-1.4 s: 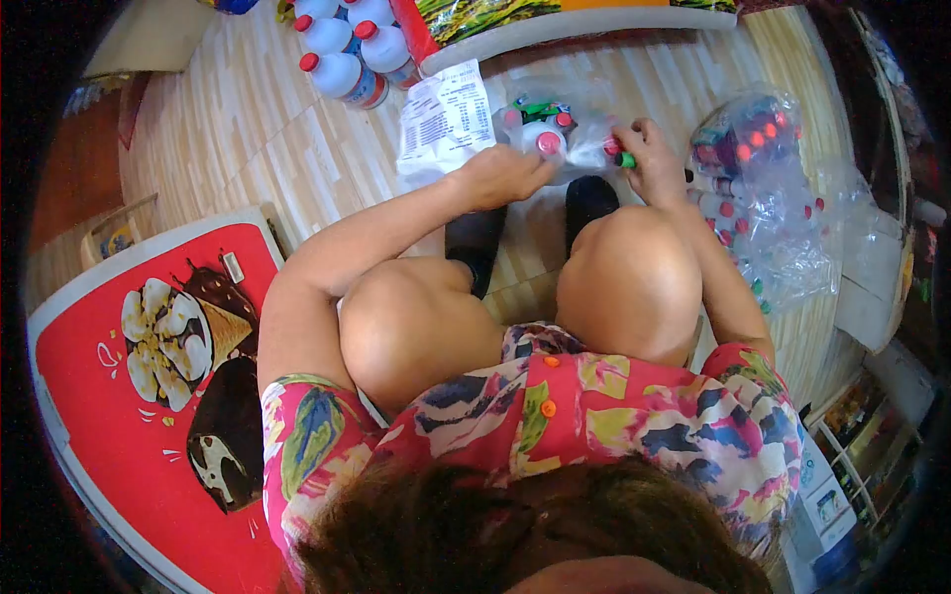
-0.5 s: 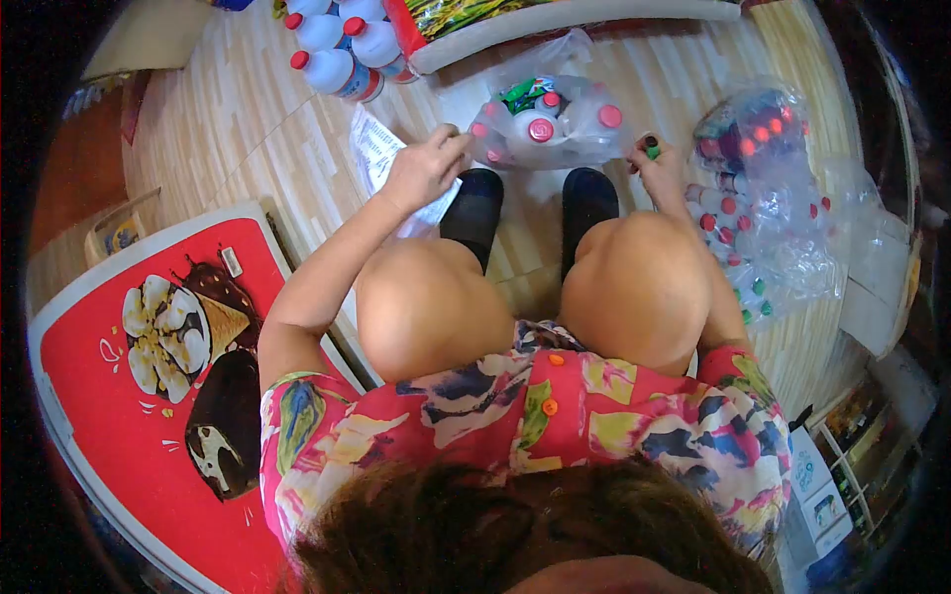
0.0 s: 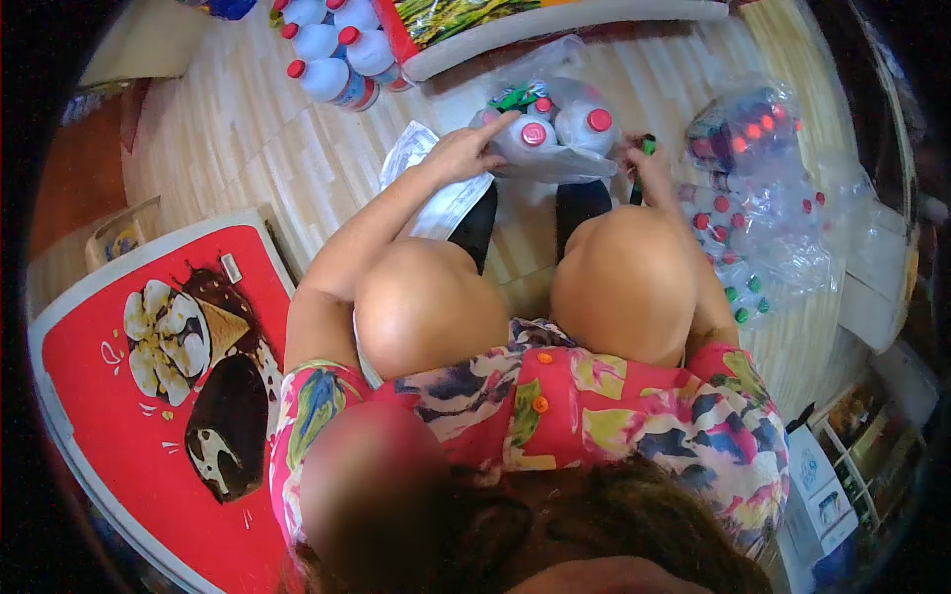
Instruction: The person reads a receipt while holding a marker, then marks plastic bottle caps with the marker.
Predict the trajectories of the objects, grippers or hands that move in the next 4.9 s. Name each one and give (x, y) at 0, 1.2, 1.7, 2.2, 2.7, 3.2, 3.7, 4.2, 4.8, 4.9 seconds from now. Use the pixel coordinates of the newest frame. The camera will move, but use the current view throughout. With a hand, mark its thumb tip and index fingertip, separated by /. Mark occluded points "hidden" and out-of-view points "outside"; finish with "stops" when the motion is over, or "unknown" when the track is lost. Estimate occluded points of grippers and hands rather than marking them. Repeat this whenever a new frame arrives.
white printed paper receipt: (426, 181) (442, 178) (422, 171) (382, 182) (356, 68) (536, 173) (561, 242) (555, 208) (526, 187) (529, 200)
green marker with black cap: (643, 160) (603, 156) (597, 160) (610, 145) (643, 107) (691, 179) (691, 172) (662, 145) (656, 204) (652, 211)
clear plastic bag of assorted bottles: (551, 128) (547, 127) (546, 130) (540, 127) (524, 107) stops
left hand: (501, 160)/(510, 114) (509, 175)/(506, 158) (502, 181)/(510, 158) (476, 172)/(456, 131) (253, 32)/(268, 42) (456, 155)/(364, 105) (475, 160)/(413, 93) (480, 205)/(484, 162) (573, 494)/(551, 491) (525, 581)/(519, 583)
right hand: (622, 148)/(620, 140) (583, 163)/(582, 145) (575, 162)/(571, 153) (570, 175)/(559, 159) (572, 142)/(576, 42) (647, 156)/(652, 108) (642, 168)/(644, 112) (635, 138)/(645, 98) (626, 215)/(619, 163) (623, 224)/(611, 178)

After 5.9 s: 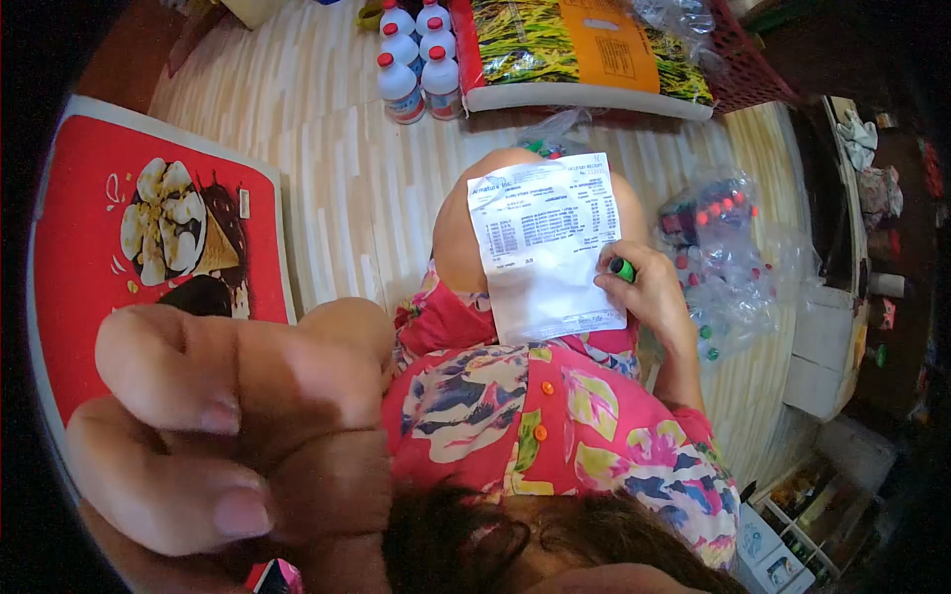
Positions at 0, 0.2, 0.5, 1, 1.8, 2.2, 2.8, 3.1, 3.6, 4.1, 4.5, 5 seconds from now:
green marker with black cap: (623, 270) (622, 268) (622, 269) (819, 349) hidden hidden hidden hidden hidden (839, 451) (822, 396) (654, 226)
left hand: (331, 584)/outside outside outside outside (553, 203)/(555, 186) (587, 210)/(584, 187) (573, 209)/(570, 193) (579, 215)/(572, 205) (595, 199)/(585, 233) unknown
right hand: (604, 280)/(610, 265) (604, 281)/(608, 263) (604, 282)/(610, 266) (825, 367)/(848, 341) unknown

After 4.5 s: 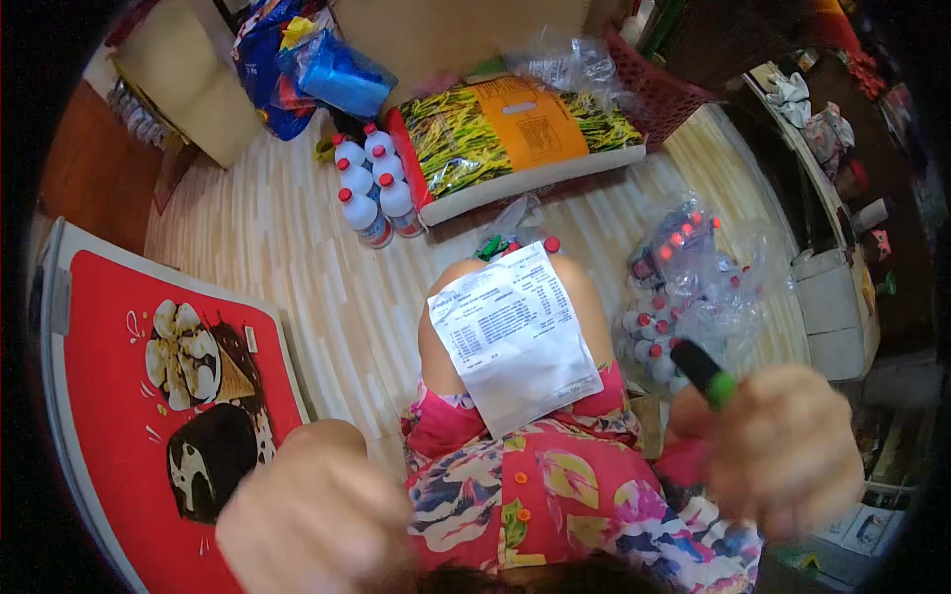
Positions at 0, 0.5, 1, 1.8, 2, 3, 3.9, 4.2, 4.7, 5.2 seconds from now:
white printed paper receipt: (514, 339) (514, 340) (556, 267) (546, 250) (542, 254) (533, 243) (536, 249) stops
green marker with black cap: (713, 383) (593, 285) (646, 263) (629, 259) (625, 263) (622, 269) (667, 270) (637, 280) (613, 314) (612, 319)
left hand: outside/(354, 585) (454, 317)/(445, 305) (522, 271)/(502, 204) (510, 250)/(487, 191) (512, 256)/(498, 204) (498, 250)/(474, 198) (506, 253)/(486, 197) (505, 254)/(481, 197) (505, 253)/(491, 200) (505, 253)/(491, 200)
right hand: (725, 525)/(745, 486) (561, 297)/(563, 275) (617, 242)/(622, 216) (594, 254)/(597, 227) (591, 254)/(593, 230) (589, 258)/(589, 240) (663, 248)/(653, 244) (633, 275)/(617, 261) (578, 312)/(594, 308) (576, 316)/(594, 309)

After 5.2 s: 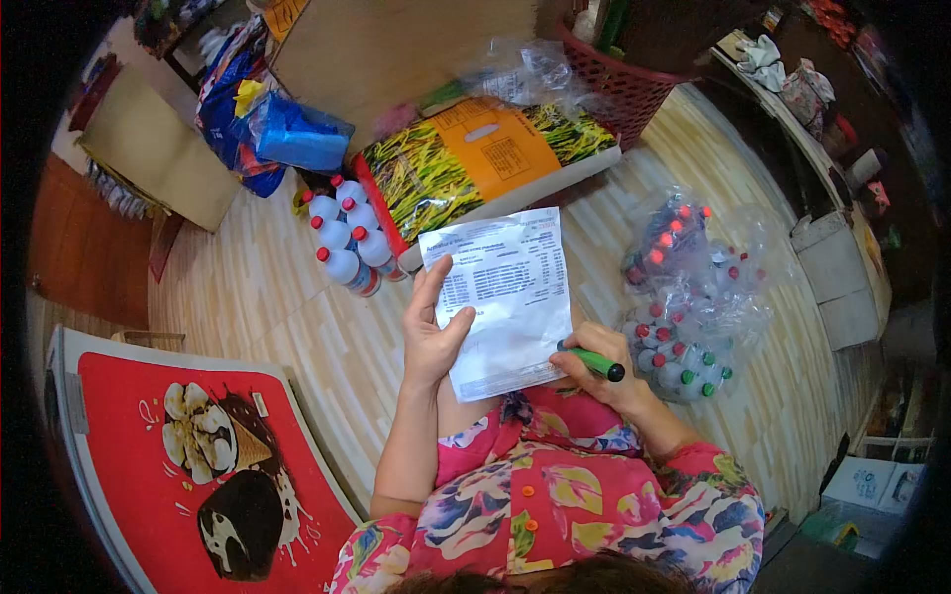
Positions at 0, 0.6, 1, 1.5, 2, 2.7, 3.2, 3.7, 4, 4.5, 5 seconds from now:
green marker with black cap: (593, 361) (590, 366) (592, 377) (591, 381) (590, 381) (600, 373) (610, 283) (601, 292) stops
right hand: (554, 364)/(572, 353) (551, 360)/(568, 351) (556, 367)/(570, 356) (558, 369)/(570, 358) (558, 367)/(568, 356) (566, 362)/(578, 343) (575, 272)/(583, 252) (566, 282)/(582, 260) stops

